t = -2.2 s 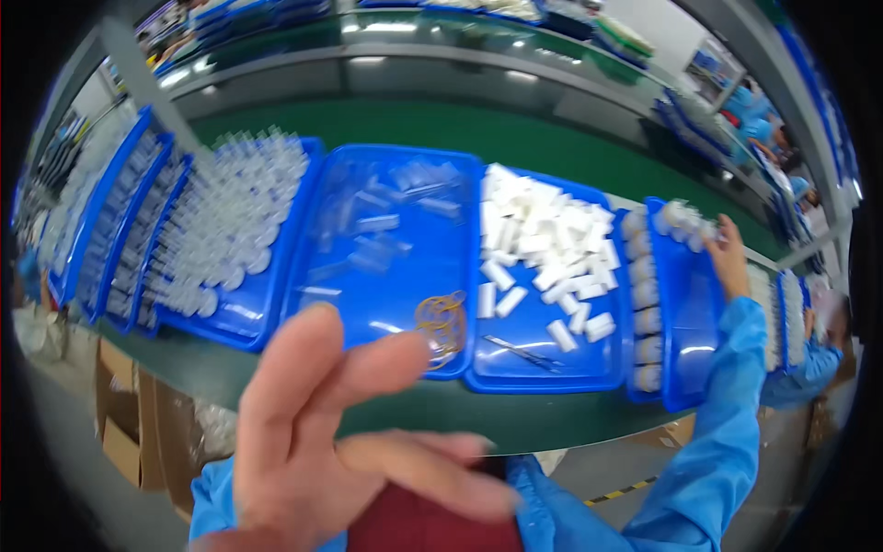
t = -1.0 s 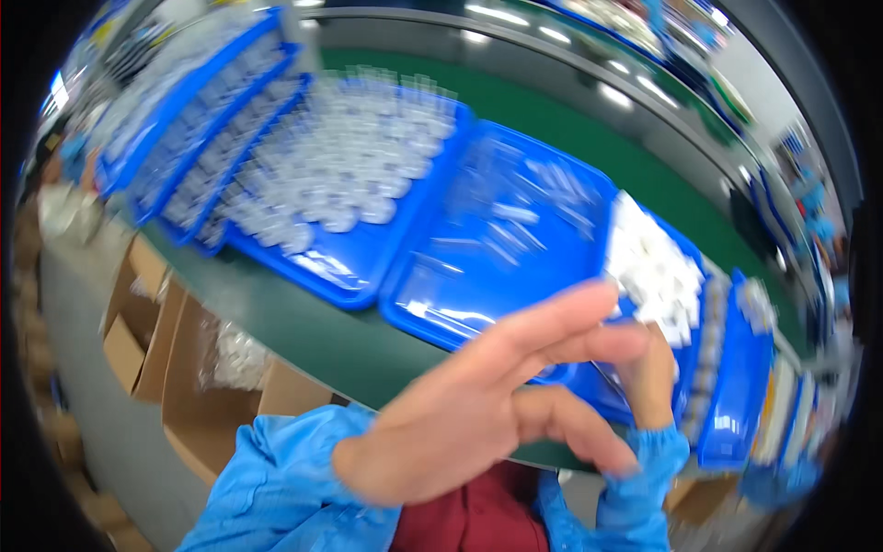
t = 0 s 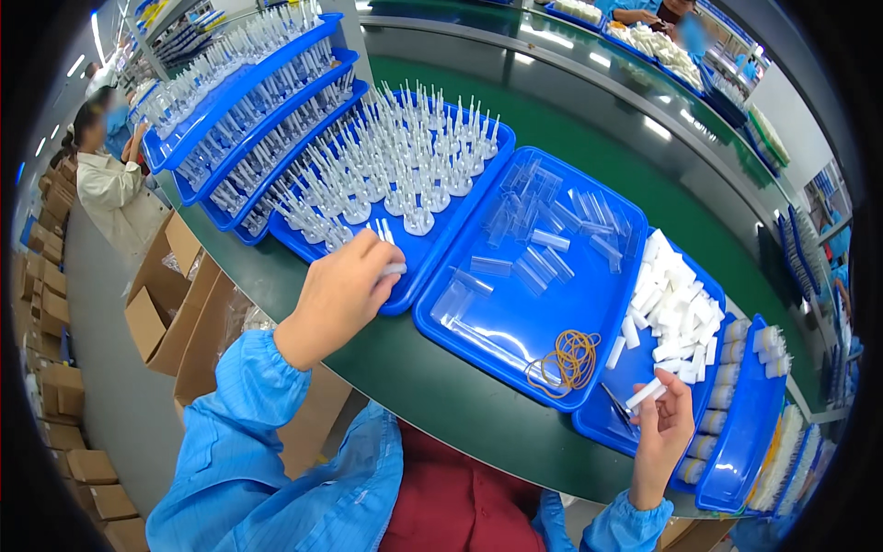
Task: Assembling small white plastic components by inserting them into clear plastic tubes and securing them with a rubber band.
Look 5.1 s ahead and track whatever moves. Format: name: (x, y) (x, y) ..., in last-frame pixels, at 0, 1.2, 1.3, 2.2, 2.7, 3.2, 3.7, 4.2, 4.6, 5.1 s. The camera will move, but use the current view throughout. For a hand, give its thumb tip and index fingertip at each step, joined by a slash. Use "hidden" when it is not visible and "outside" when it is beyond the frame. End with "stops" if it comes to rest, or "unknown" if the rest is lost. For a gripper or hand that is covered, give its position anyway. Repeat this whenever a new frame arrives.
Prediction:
white pronged plastic base: (389, 257) (542, 397) (543, 395) (561, 416) (567, 418) (574, 419) (563, 388) (576, 427) (575, 416) (560, 394)
white plastic insert: (644, 395) (526, 395) (528, 393) (550, 416) (562, 414) hidden hidden hidden hidden hidden
white plastic insert: hidden (656, 403) (656, 403) (598, 388) (568, 399) (546, 410) hidden hidden hidden hidden
white plastic insert: hidden hidden hidden (674, 403) (674, 403) (674, 403) (661, 399) (615, 380) (570, 403) hidden
left hand: (389, 279)/(391, 264) (493, 413)/(513, 411) (493, 412)/(515, 410) (500, 446)/(537, 441) (503, 449)/(541, 446) (506, 422)/(526, 411) (503, 404)/(532, 403) (510, 452)/(547, 443) (512, 428)/(540, 423) (503, 410)/(530, 404)
right hand: (648, 398)/(659, 373) (634, 407)/(645, 387) (649, 411)/(659, 393) (615, 379)/(618, 368) (592, 386)/(597, 382) (573, 418)/(581, 396) (658, 413)/(667, 407) (618, 383)/(629, 366) (562, 420)/(570, 395) (674, 423)/(694, 414)

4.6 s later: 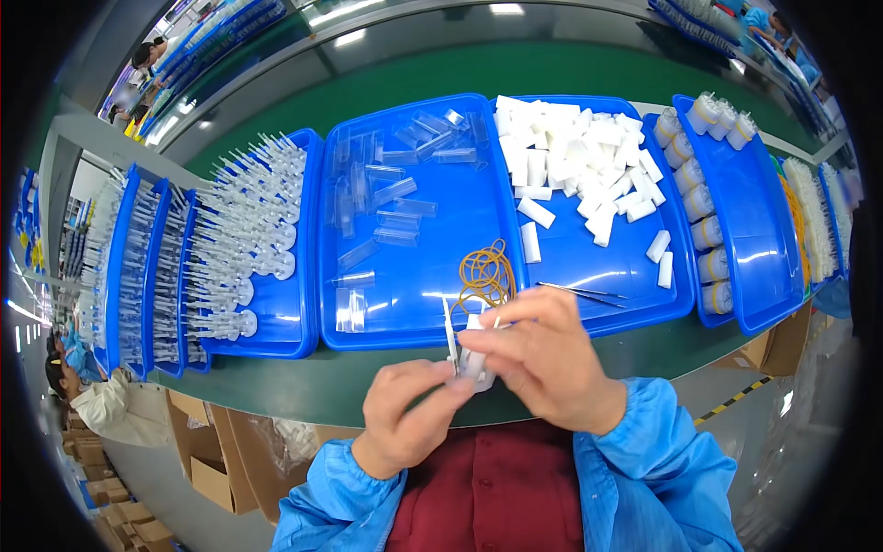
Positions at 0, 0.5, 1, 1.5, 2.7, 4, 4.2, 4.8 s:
white pronged plastic base: (472, 362) (452, 342) (473, 348) (471, 361) (499, 361) (388, 342) (381, 343) (419, 350)
white plastic insert: (658, 246) (661, 244) (583, 279) (472, 354) hidden hidden hidden hidden
white plastic insert: (665, 269) (665, 269) (665, 269) (665, 269) (538, 278) hidden hidden hidden
clear plastic tube: hidden hidden hidden hidden hidden hidden (409, 261) (457, 320)
left hand: (465, 389)/(468, 377) (452, 375)/(459, 360) (462, 397)/(486, 368) (461, 400)/(474, 383) (476, 403)/(504, 381) (392, 367)/(382, 329) (386, 365)/(380, 332) (417, 369)/(414, 336)
right hand: (490, 361)/(468, 337) (661, 263)/(675, 240) (587, 284)/(583, 252) (497, 346)/(477, 330) (546, 273)/(546, 250) (418, 241)/(402, 230) (431, 263)/(415, 249) (434, 343)/(452, 307)

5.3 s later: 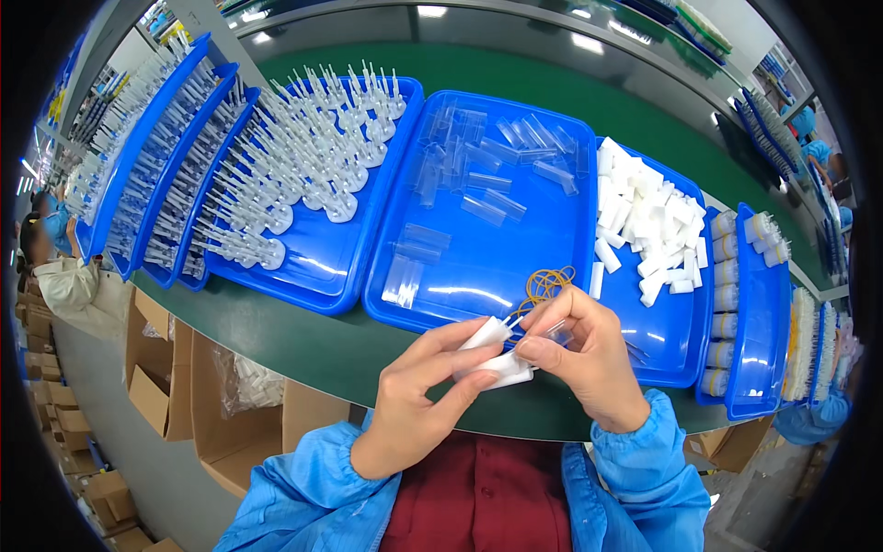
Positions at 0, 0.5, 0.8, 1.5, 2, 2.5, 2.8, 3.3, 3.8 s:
white pronged plastic base: (494, 357) (509, 362) (508, 365) (441, 320) (461, 342) (443, 325) (451, 334) (475, 340) (482, 344)
clear plastic tube: (541, 342) (530, 370) hidden hidden hidden hidden hidden hidden hidden
clear plastic tube: hidden hidden hidden hidden hidden hidden (517, 264) (533, 346) (523, 354)
left hand: (488, 375)/(497, 343) (477, 391)/(466, 360) (485, 388)/(483, 341) (408, 323)/(443, 295) (432, 350)/(452, 316) (434, 353)/(429, 319) (444, 365)/(446, 330) (472, 371)/(478, 335) (479, 370)/(485, 344)
right hand: (516, 352)/(534, 333) (495, 383)/(532, 350) (500, 402)/(535, 365) (462, 362)/(465, 283) (475, 380)/(479, 315) (488, 228)/(485, 220) (516, 261)/(529, 223) (520, 360)/(551, 319) (511, 367)/(539, 332)

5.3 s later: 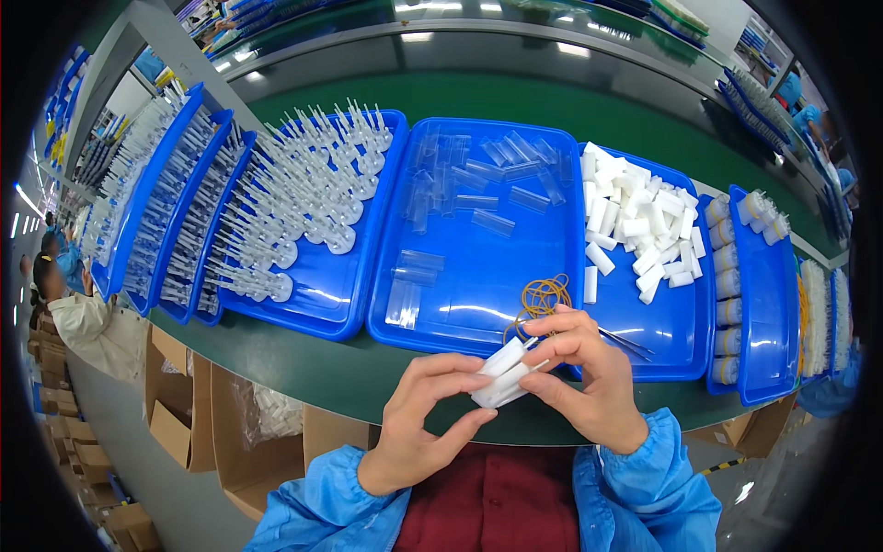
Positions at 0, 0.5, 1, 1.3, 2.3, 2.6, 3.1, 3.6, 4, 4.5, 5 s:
white pronged plastic base: (504, 377) (483, 372) (457, 355) (469, 356) (488, 367) (503, 363) (504, 374) (482, 360) (463, 356) (483, 364) (479, 370)
clear plastic tube: (493, 222) (493, 222) (496, 267) (523, 321) (527, 366) (544, 353) (513, 382) hidden hidden hidden hidden
clear plastic tube: (530, 199) (530, 199) (530, 199) (530, 199) (530, 199) (530, 199) (530, 199) (525, 196) (525, 275) (529, 352) (502, 372)
left hand: (480, 411)/(475, 379) (479, 402)/(481, 363) (448, 380)/(450, 346) (463, 379)/(465, 344) (492, 385)/(496, 355) (477, 393)/(468, 350) (488, 410)/(483, 361) (470, 390)/(474, 350) (455, 384)/(456, 348) (478, 393)/(479, 361) (474, 388)/(475, 358)
right hand: (524, 384)/(529, 361) (531, 345)/(527, 334) (500, 278)/(497, 252) (519, 334)/(544, 286) (518, 375)/(548, 332) (534, 359)/(559, 327) (519, 404)/(526, 358) (534, 199)/(531, 185) (519, 284)/(525, 244) (512, 364)/(537, 330) (509, 374)/(522, 347)

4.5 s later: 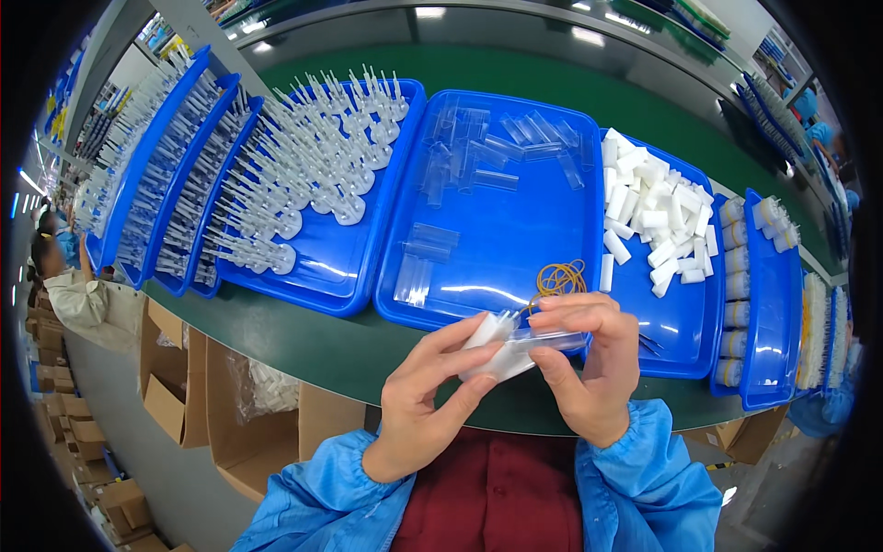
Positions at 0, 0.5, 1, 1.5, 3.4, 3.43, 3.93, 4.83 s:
white pronged plastic base: (497, 349) (491, 355) (514, 361) (488, 356) (468, 351) (469, 351) (469, 328) (495, 347)
clear plastic tube: (548, 339) (518, 358) (528, 373) hidden hidden hidden hidden hidden
clear plastic tube: hidden hidden hidden hidden (505, 353) (505, 353) (490, 316) hidden
left hand: (489, 378)/(493, 345) (485, 373)/(488, 342) (490, 397)/(468, 364) (472, 390)/(467, 334) (468, 370)/(467, 343) (468, 369)/(466, 342) (454, 357)/(455, 318) (463, 351)/(472, 310)
right hand: (528, 351)/(557, 316) (522, 360)/(539, 333) (520, 384)/(538, 347) (501, 392)/(506, 356) (507, 359)/(514, 334) (505, 361)/(513, 334) (497, 338)/(502, 276) (487, 379)/(496, 306)

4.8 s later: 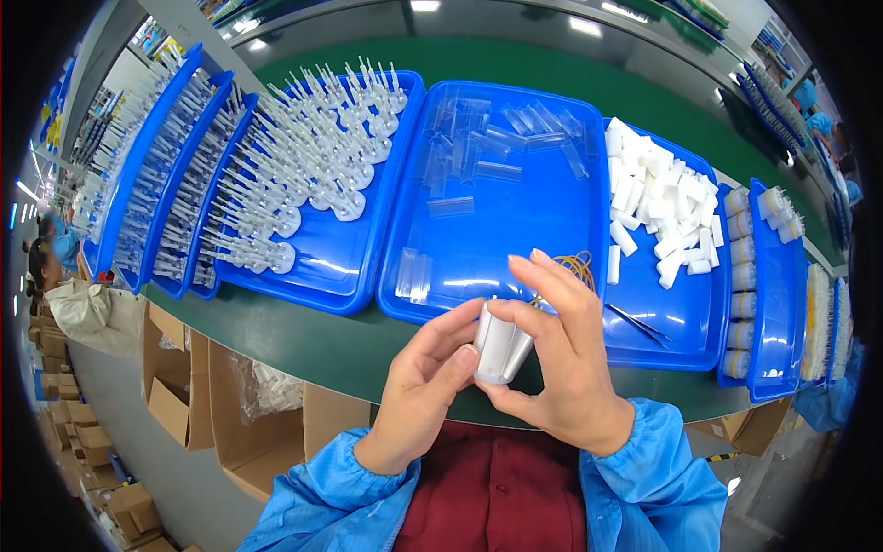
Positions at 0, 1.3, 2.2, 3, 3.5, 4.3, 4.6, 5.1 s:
white pronged plastic base: (502, 344) (523, 378) (516, 376) (499, 385) (469, 374) (521, 367) (409, 288) (547, 376)
black metal tweezers: (637, 324) (628, 324) (650, 332) (664, 322) stops
orange rubber band: hidden (544, 318) (544, 318) (544, 318) (545, 319) (544, 348) (402, 308) (534, 383)
left hand: (469, 349)/(477, 305) (554, 403)/(538, 350) (546, 403)/(537, 354) (534, 396)/(539, 365) (513, 387)/(495, 367) (551, 393)/(534, 368) (465, 294)/(452, 277) (556, 398)/(553, 295)
right hand: (494, 376)/(502, 302) (625, 327)/(636, 311) (621, 337)/(644, 324) (513, 431)/(514, 359) (556, 341)/(562, 322) (554, 394)/(567, 334) (749, 331)/(687, 380) (561, 402)/(582, 280)

